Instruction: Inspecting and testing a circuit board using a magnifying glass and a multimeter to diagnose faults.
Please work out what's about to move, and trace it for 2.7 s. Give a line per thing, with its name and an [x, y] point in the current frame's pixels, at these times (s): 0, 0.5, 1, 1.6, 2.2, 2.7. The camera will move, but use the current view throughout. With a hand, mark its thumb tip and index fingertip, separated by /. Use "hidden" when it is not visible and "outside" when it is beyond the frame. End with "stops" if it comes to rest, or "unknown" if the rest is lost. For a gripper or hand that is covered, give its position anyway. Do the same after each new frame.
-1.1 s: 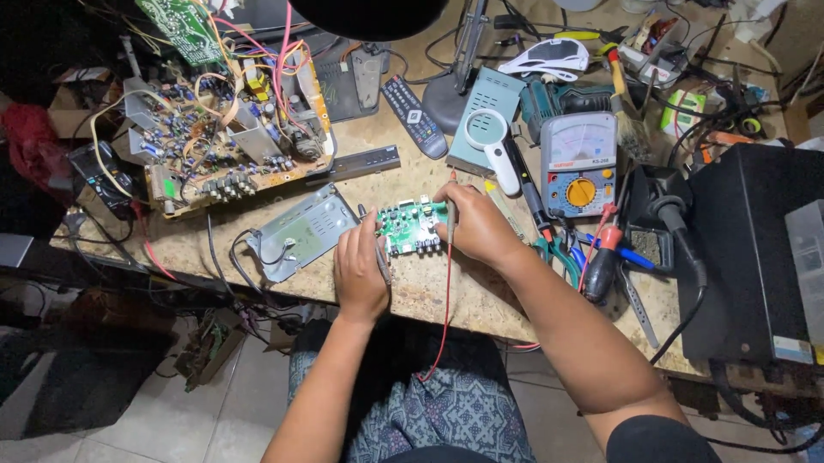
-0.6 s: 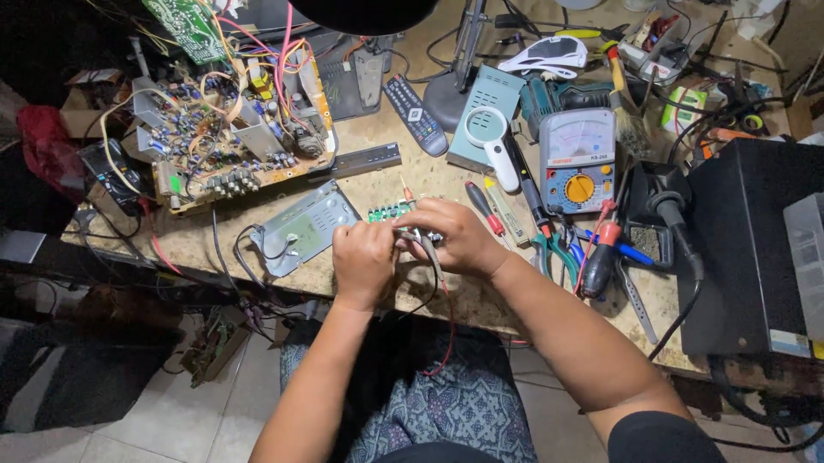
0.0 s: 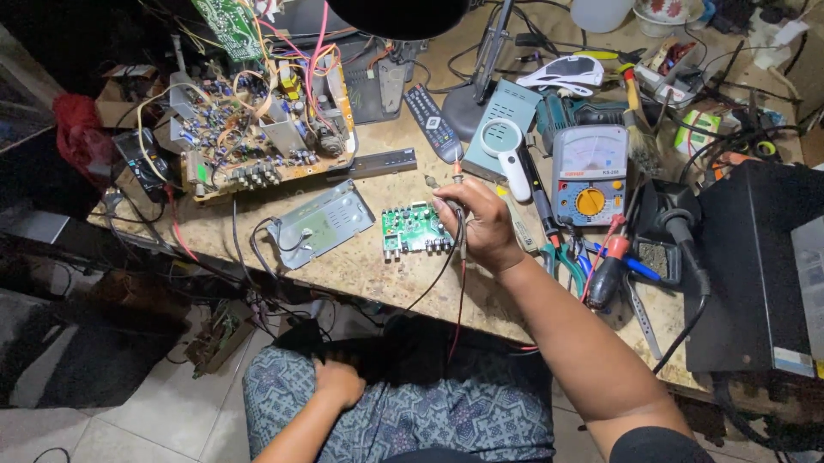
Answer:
multimeter probe with red lead: [460, 193] [460, 189] [462, 196] [498, 176] [484, 186] [470, 203]
multimeter probe with black lead: [444, 197] [445, 190] [448, 191] [481, 176] [464, 180] [448, 189]
left hand: [364, 378]/[352, 372] [384, 355]/[372, 355] [387, 371]/[376, 376] [403, 430]/[395, 418] [414, 382]/[405, 373] [390, 253]/[382, 235]
right hand: [437, 204]/[435, 195] [435, 195]/[433, 186] [437, 195]/[435, 187] [474, 176]/[471, 169] [463, 185]/[458, 178] [444, 198]/[445, 187]

